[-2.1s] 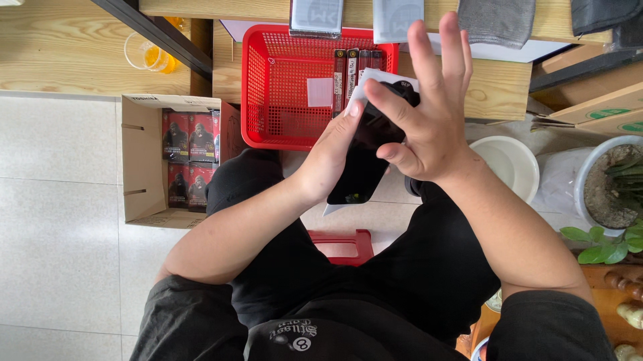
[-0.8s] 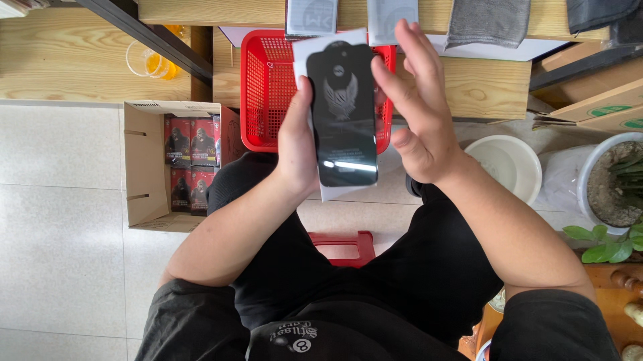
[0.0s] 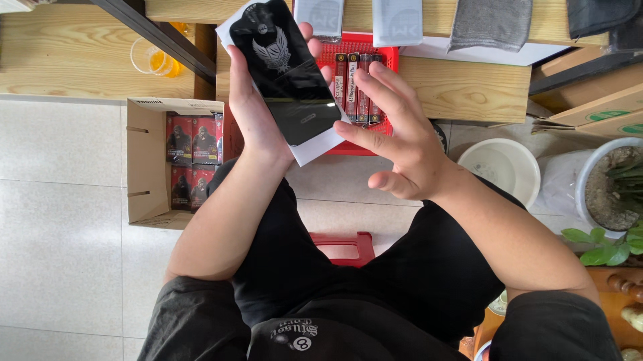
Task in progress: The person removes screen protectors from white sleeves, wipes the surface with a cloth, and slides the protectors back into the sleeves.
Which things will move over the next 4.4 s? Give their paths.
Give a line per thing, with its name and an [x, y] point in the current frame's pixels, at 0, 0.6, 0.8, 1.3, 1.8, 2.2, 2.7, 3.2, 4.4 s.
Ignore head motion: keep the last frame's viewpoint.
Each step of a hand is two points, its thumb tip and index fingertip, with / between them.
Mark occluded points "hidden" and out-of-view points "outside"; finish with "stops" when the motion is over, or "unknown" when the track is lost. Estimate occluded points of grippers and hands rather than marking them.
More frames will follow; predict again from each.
black screen protector: [285, 73] [302, 80] [297, 84] [296, 82] [312, 91] [370, 107] [384, 117] [408, 111] [436, 93]
white paper sleeve: [309, 148] [342, 154] [315, 163] [316, 148] [300, 123] [349, 128] [369, 109] [369, 94] [361, 100]
left hand: [232, 45]/[306, 31] [243, 41]/[332, 45] [244, 45]/[325, 48] [242, 47]/[320, 50] [271, 56]/[327, 61] [356, 90]/[374, 44] [407, 138]/[383, 56] [372, 105]/[368, 46] [358, 102]/[368, 76]
right hand: [378, 184]/[336, 130] [338, 208]/[307, 159] [347, 198]/[316, 149] [358, 189]/[330, 133] [345, 204]/[311, 160] [389, 156]/[350, 112] [407, 116]/[400, 49] [444, 63]/[408, 35] [494, 64]/[437, 22]

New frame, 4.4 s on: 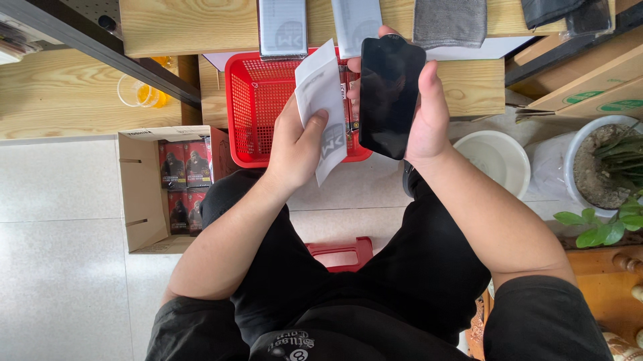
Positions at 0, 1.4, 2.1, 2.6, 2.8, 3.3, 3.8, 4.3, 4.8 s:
black screen protector: [389, 97] [383, 104] [426, 67] [413, 65] [401, 71] [392, 80] [350, 91] hidden hidden
white paper sleeve: [323, 110] [324, 127] [332, 122] [327, 119] [333, 119] [340, 121] [337, 152] [336, 151] [348, 138]
left hand: [320, 113]/[327, 88] [321, 99]/[322, 86] [333, 108]/[330, 112] [339, 113]/[341, 103] [341, 115]/[345, 105] [349, 119]/[347, 113] [346, 113]/[348, 124] [338, 107]/[343, 112] [357, 121]/[351, 104]
right hand: [432, 65]/[381, 32] [423, 64]/[365, 46] [497, 40]/[470, 8] [468, 30]/[449, 17] [451, 31]/[442, 23] [420, 45]/[435, 27] [367, 92]/[358, 60] [348, 123]/[347, 95] [355, 107]/[354, 91]

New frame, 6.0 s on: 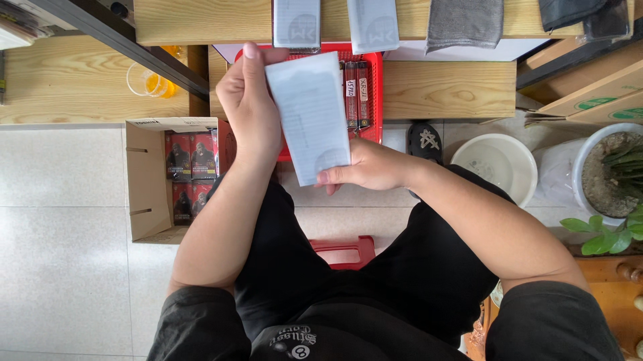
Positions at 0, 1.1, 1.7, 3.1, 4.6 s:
white paper sleeve: [310, 118] [346, 138] [326, 59] [298, 1] [298, 20]
white paper sleeve: [374, 25] [374, 25] [374, 25] [385, 16] [344, 125]
left hand: [254, 50]/[293, 59] [354, 86]/[351, 105] [318, 60]/[306, 34] [327, 28]/outside [343, 110]/[377, 103]
right hand: [320, 179]/[312, 177] [365, 82]/[379, 120] [337, 102]/[339, 124] [398, 38]/[403, 54] [337, 158]/[338, 149]

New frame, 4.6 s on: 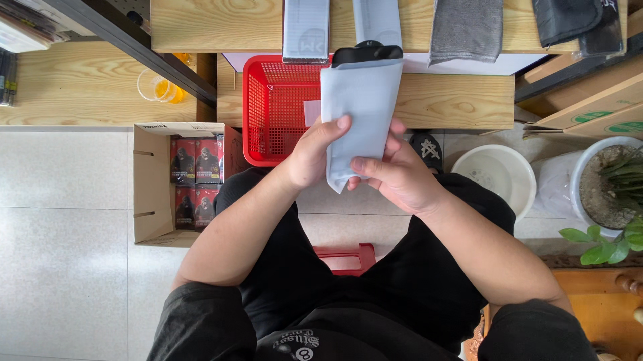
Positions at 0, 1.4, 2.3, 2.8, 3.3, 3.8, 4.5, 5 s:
black screen protector: [367, 54] [427, 122] [437, 125] [440, 129] [468, 117] [432, 128] [373, 150] [358, 143]
white paper sleeve: [360, 122] [400, 184] [406, 194] [407, 196] [404, 201] [390, 180] [347, 106] [328, 95]
left hand: [354, 112]/[385, 107] [393, 169]/[427, 169] [399, 183]/[430, 187] [401, 185]/[426, 193] [402, 196]/[410, 207] [382, 144]/[412, 149] [348, 115]/[406, 120] [329, 106]/[382, 107]
right hand: [346, 159]/[347, 151] [451, 132]/[405, 92] [483, 107]/[428, 82] [496, 94]/[435, 80] [562, 67]/[488, 43] [515, 72]/[446, 59] [426, 119]/[403, 68] [372, 173]/[348, 122]

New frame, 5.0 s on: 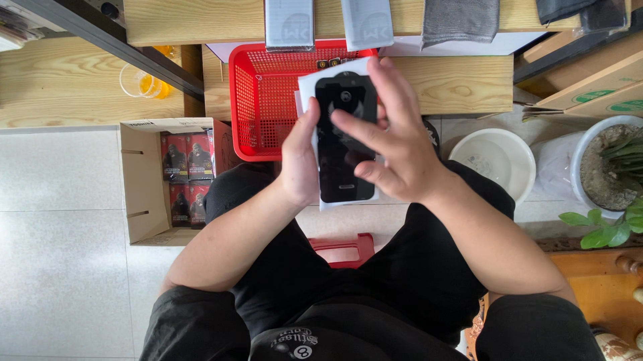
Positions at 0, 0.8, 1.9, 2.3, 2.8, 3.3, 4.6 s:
black screen protector: [347, 138] [329, 126] [331, 121] [355, 149] [330, 117] [331, 124] [354, 138]
white paper sleeve: [308, 90] [289, 80] [289, 75] [325, 97] [291, 75] [293, 78] [314, 95]
left hand: [313, 99]/[371, 98] [294, 87]/[344, 82] [285, 87]/[354, 83] [324, 109]/[384, 120] [292, 84]/[357, 91] [290, 90]/[356, 89] [323, 106]/[377, 103]
right hand: [362, 170]/[334, 117] [341, 201]/[308, 157] [335, 218]/[300, 174] [375, 163]/[347, 104] [341, 216]/[312, 163] [335, 212]/[302, 164] [392, 144]/[391, 68]

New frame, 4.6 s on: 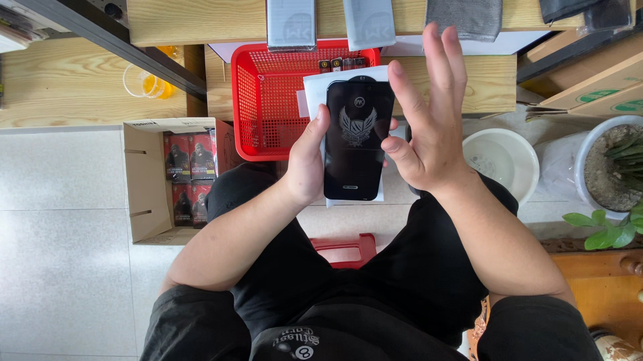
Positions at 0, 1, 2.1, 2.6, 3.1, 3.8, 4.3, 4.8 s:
black screen protector: [356, 138] [309, 106] [298, 95] [286, 94] [299, 98] [360, 110] [366, 130] [399, 127]
white paper sleeve: [315, 95] [257, 67] [308, 159] [310, 156] [294, 136] [338, 136] [345, 115] [340, 119]
left hand: [324, 106]/[378, 104] [265, 75]/[330, 61] [243, 64]/[285, 41] [230, 60]/[276, 37] [253, 65]/[268, 34] [346, 118]/[354, 69] [391, 148]/[355, 67] [336, 106]/[355, 83]
right hand: [393, 144]/[392, 68] [368, 166]/[343, 108] [359, 200]/[327, 149] [369, 186]/[340, 132] [358, 209]/[323, 159] [378, 175]/[349, 119] [386, 129]/[396, 65] [437, 86]/[401, 56]

